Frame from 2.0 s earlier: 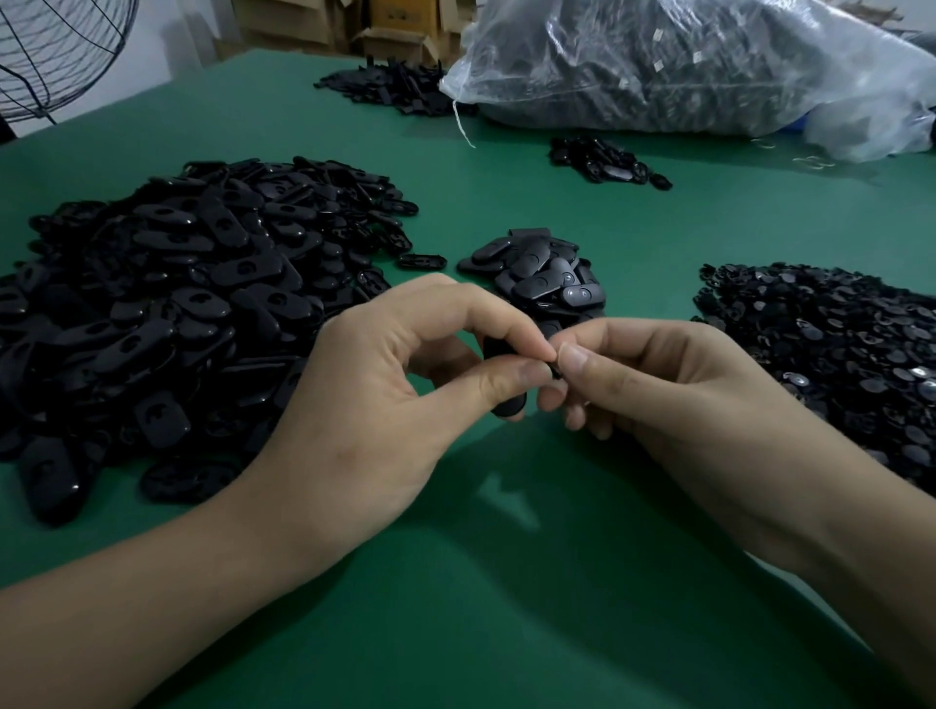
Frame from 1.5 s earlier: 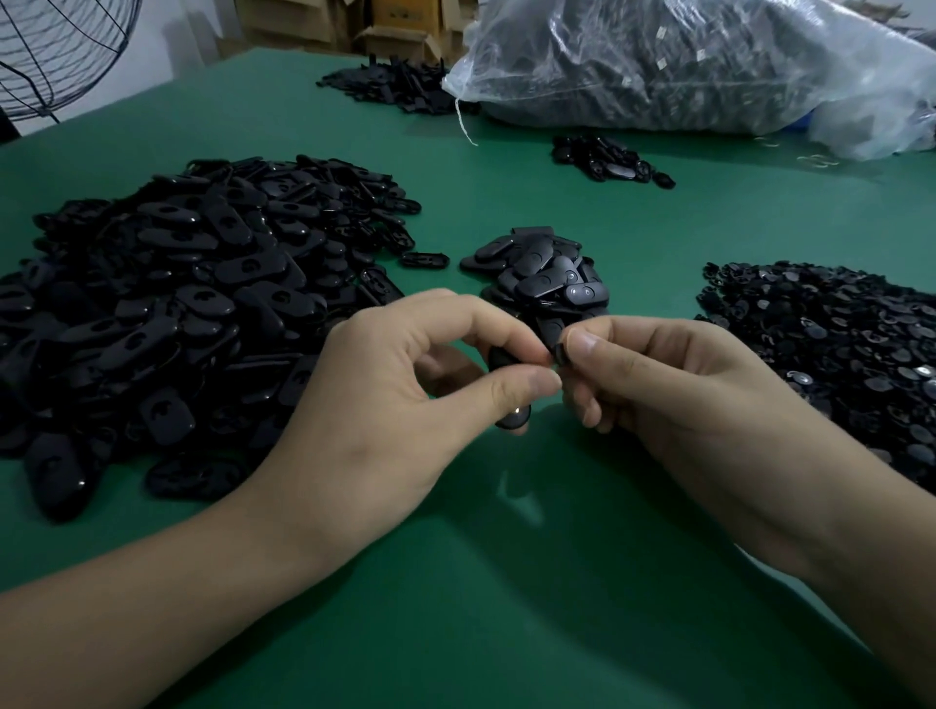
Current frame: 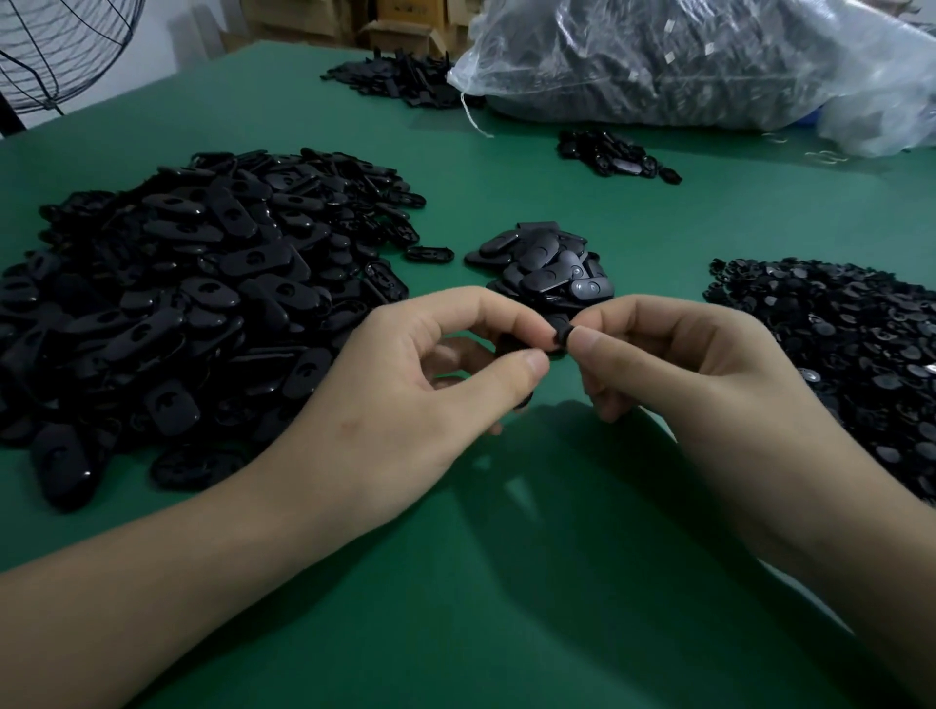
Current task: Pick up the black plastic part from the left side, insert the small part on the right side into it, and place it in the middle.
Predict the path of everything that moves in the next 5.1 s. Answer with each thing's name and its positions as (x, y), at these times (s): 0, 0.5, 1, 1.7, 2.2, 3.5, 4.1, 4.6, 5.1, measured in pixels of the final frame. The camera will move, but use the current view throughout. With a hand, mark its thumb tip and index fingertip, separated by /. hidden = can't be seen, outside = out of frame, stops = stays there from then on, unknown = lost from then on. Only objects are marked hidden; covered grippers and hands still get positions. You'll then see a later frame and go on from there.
black oval plastic plate: (513, 365) (522, 323) (552, 330) (550, 342) (552, 341) (558, 346) (552, 339) (560, 353) (559, 338)
left hand: (543, 365)/(556, 354) (538, 364)/(519, 284) (545, 375)/(553, 296) (545, 377)/(545, 328) (542, 377)/(549, 322) (548, 378)/(573, 336) (537, 356)/(559, 320) unknown
right hand: (560, 342)/(561, 356) (580, 347)/(564, 353) (573, 341)/(577, 357) (567, 359)/(578, 376) (565, 359)/(566, 370) (563, 389)/(564, 365) (563, 380)/(546, 348) (576, 393)/(558, 348) (566, 379)/(593, 353)

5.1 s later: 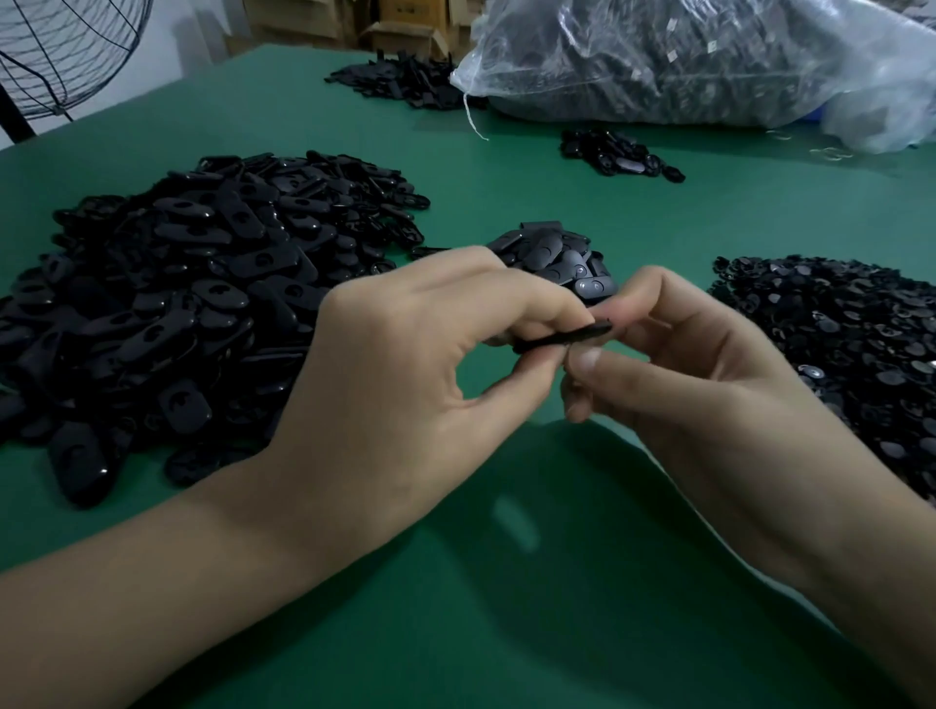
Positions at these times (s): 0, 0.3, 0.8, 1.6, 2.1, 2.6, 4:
black oval plastic plate: (563, 336) (552, 340) (543, 323) (542, 250) stops
black oval plastic plate: (431, 251) (431, 251) (431, 251) (434, 254) (436, 256) (576, 301) (510, 362)
left hand: (562, 340)/(572, 328) (537, 354)/(559, 326) (540, 358)/(552, 287) (505, 189)/(498, 202) (433, 249)/(436, 241) (572, 328)/(575, 311) (516, 392)/(540, 338)
right hand: (570, 376)/(597, 350) (565, 359)/(585, 361) (580, 330)/(575, 342) (610, 319)/(619, 334) (709, 259)/(704, 269) (696, 319)/(702, 309) (598, 380)/(565, 340)

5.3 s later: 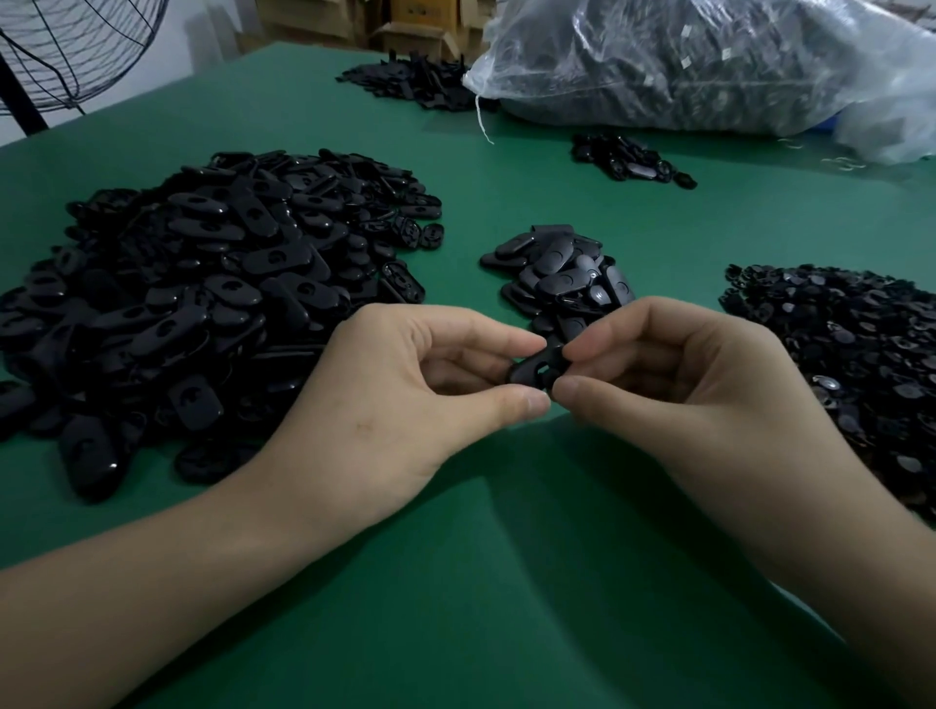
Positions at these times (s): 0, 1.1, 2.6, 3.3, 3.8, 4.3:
black oval plastic plate: (538, 370) (546, 378) (556, 355) (558, 353) (561, 363) (564, 369)
left hand: (548, 406)/(546, 348) (528, 399)/(552, 372) (549, 368)/(547, 353) (557, 372)/(556, 348) (562, 372)/(552, 368) (544, 378)/(525, 364)
right hand: (557, 394)/(569, 368) (543, 397)/(581, 359) (569, 394)/(558, 364) (569, 394)/(558, 364) (573, 403)/(566, 372) (575, 411)/(567, 380)

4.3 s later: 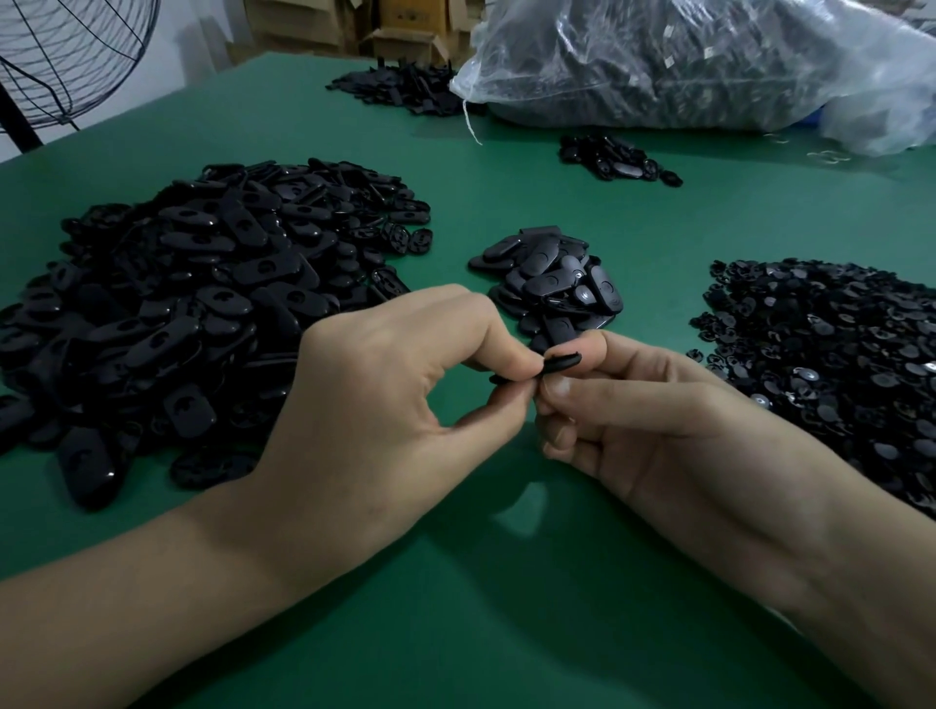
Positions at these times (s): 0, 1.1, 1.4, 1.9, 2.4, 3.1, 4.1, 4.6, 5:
black oval plastic plate: (538, 368) (525, 308) (544, 251) (551, 264) (551, 264) (551, 264) (551, 264) (551, 264) hidden
black oval plastic plate: hidden hidden hidden hidden hidden (566, 346) (573, 365) (550, 336) (527, 326)
small black round insert: hidden hidden hidden hidden hidden hidden hidden (654, 290) (622, 297)
left hand: (527, 378)/(507, 365) (532, 341)/(530, 293) (564, 263)/(546, 236) (442, 222)/(448, 207) (414, 237)/(411, 211) (556, 379)/(594, 343) (560, 390)/(567, 340) (529, 350)/(571, 318) (513, 319)/(549, 276)
right hand: (554, 408)/(546, 379) (566, 330)/(565, 344) (583, 327)/(591, 346) (587, 319)/(604, 339) (598, 320)/(607, 335) (587, 332)/(593, 336) (711, 321)/(701, 325) (655, 292)/(658, 293) (644, 309)/(625, 298)

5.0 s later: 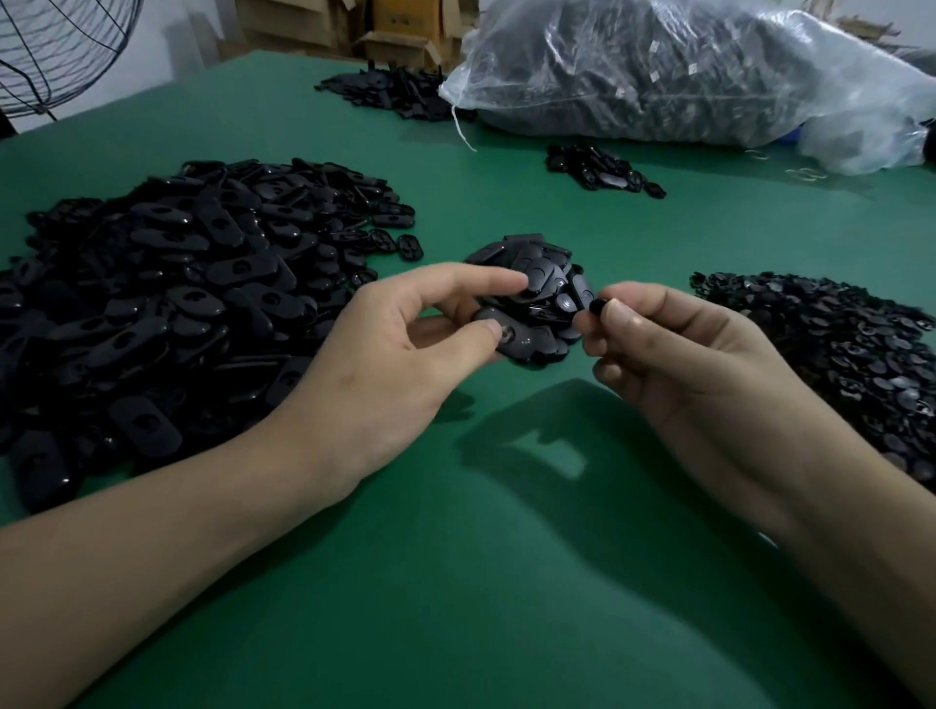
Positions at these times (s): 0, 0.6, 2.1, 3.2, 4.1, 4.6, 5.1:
black oval plastic plate: (505, 333) (525, 375) (521, 379) (532, 307) (545, 322) stops
small black round insert: (598, 307) (562, 344) (566, 340) (562, 328) (554, 330) (555, 333) hidden
left hand: (491, 326)/(527, 283) (526, 373)/(543, 339) (519, 372)/(561, 333) (536, 343)/(529, 276) (540, 360)/(538, 319) (558, 371)/(548, 313) (536, 362)/(548, 324)
right hand: (619, 320)/(601, 308) (571, 373)/(577, 349) (561, 347)/(562, 338) (587, 339)/(561, 336) (576, 338)/(564, 337) (562, 341)/(561, 345) (553, 354)/(562, 363)

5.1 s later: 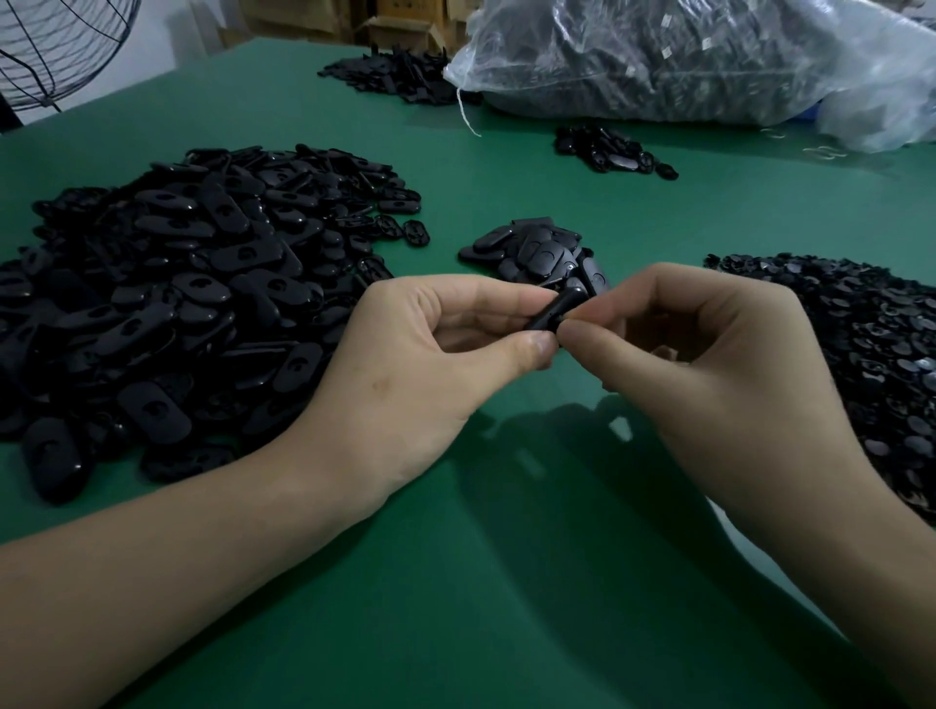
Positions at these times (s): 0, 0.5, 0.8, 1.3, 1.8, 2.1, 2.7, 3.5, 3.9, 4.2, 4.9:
black oval plastic plate: (557, 310) (536, 314) (522, 300) (560, 304) (560, 305) (561, 315) (561, 332) (568, 329) (553, 249) (552, 248) (542, 259)
left hand: (547, 346)/(559, 306) (527, 322)/(539, 309) (521, 303)/(523, 287) (542, 329)/(555, 299) (538, 322)/(562, 289) (534, 315)/(568, 283) (533, 312)/(556, 305) (587, 386)/(589, 288) (583, 271)/(565, 218) (578, 257)/(562, 213) (432, 232)/(415, 229)
right hand: (564, 337)/(573, 346) (563, 326)/(551, 320) (565, 329)/(537, 291) (563, 343)/(572, 331) (569, 345)/(559, 321) (574, 352)/(563, 332) (571, 369)/(579, 339) (580, 307)/(588, 351) (650, 275)/(639, 273) (712, 258)/(703, 244) (695, 346)/(711, 346)

